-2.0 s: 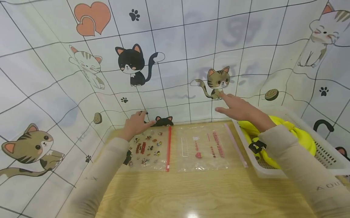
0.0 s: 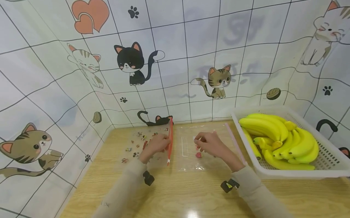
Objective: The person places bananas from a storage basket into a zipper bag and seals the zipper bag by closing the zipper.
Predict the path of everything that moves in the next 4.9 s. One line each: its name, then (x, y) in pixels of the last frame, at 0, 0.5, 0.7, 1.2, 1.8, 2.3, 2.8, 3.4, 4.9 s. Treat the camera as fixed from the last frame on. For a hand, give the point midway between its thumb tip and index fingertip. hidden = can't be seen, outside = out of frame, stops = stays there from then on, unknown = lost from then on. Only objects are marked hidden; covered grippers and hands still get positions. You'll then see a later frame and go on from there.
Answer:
clear printed bag with red zipper: (145, 147) (159, 147) (161, 148) (166, 150) (173, 151) (173, 151) stops
left hand: (171, 144) (185, 144) (188, 145) (185, 145) (173, 140) (161, 136) (169, 134) (173, 130) (173, 130)
right hand: (197, 142) (187, 141) (187, 142) (193, 141) (192, 143) (197, 145) (192, 144) (191, 136) (277, 142)

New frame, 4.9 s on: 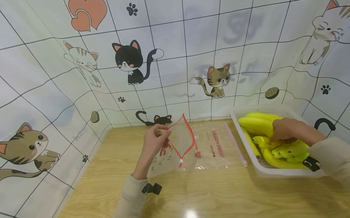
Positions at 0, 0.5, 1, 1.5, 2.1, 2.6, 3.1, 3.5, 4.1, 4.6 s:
bunch of three yellow bananas: (261, 124) (261, 124) (260, 125) (261, 123) (262, 121) (259, 115) (232, 106) (209, 114) (191, 126) (187, 134)

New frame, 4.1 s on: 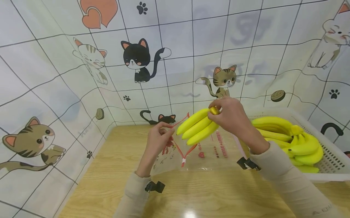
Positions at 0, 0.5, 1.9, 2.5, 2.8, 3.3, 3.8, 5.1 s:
bunch of three yellow bananas: (197, 126) (193, 133) (183, 145) (180, 146) (176, 147) (173, 149) (170, 153) (167, 149)
left hand: (176, 129) (177, 130) (179, 128) (178, 127) (177, 126) (176, 125) (178, 125) (172, 121)
right hand: (213, 111) (207, 121) (191, 134) (188, 135) (185, 134) (179, 134) (177, 135) (177, 132)

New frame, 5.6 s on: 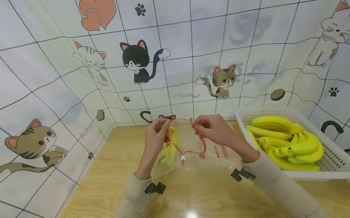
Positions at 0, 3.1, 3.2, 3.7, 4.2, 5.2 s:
bunch of yellow bananas: (304, 145) (295, 132) (292, 129) (276, 112) (252, 108) (218, 119)
right hand: (197, 129) (295, 114) (293, 109) (280, 89) (260, 86) (232, 97)

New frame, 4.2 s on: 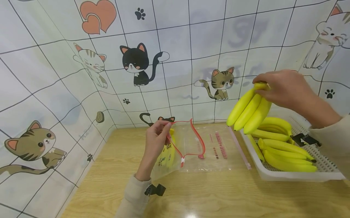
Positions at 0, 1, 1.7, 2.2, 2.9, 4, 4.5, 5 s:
bunch of three yellow bananas: (167, 151) (166, 152) (167, 154) (166, 155) (166, 156) stops
bunch of yellow bananas: (250, 110) (217, 120) (194, 130) (191, 132) (183, 138) (178, 149) (176, 153) (175, 154)
right hand: (257, 88) (230, 99) (210, 111) (206, 114) (194, 124) (185, 131) (182, 134) (183, 134)

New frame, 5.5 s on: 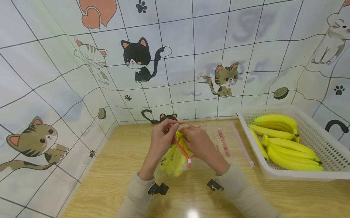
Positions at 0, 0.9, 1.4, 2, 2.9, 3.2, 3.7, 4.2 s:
left hand: (181, 125) (180, 124) (178, 123) (175, 121) stops
right hand: (182, 135) (179, 137) (178, 140) (194, 134) (252, 121) (254, 129) (251, 133) (254, 129)

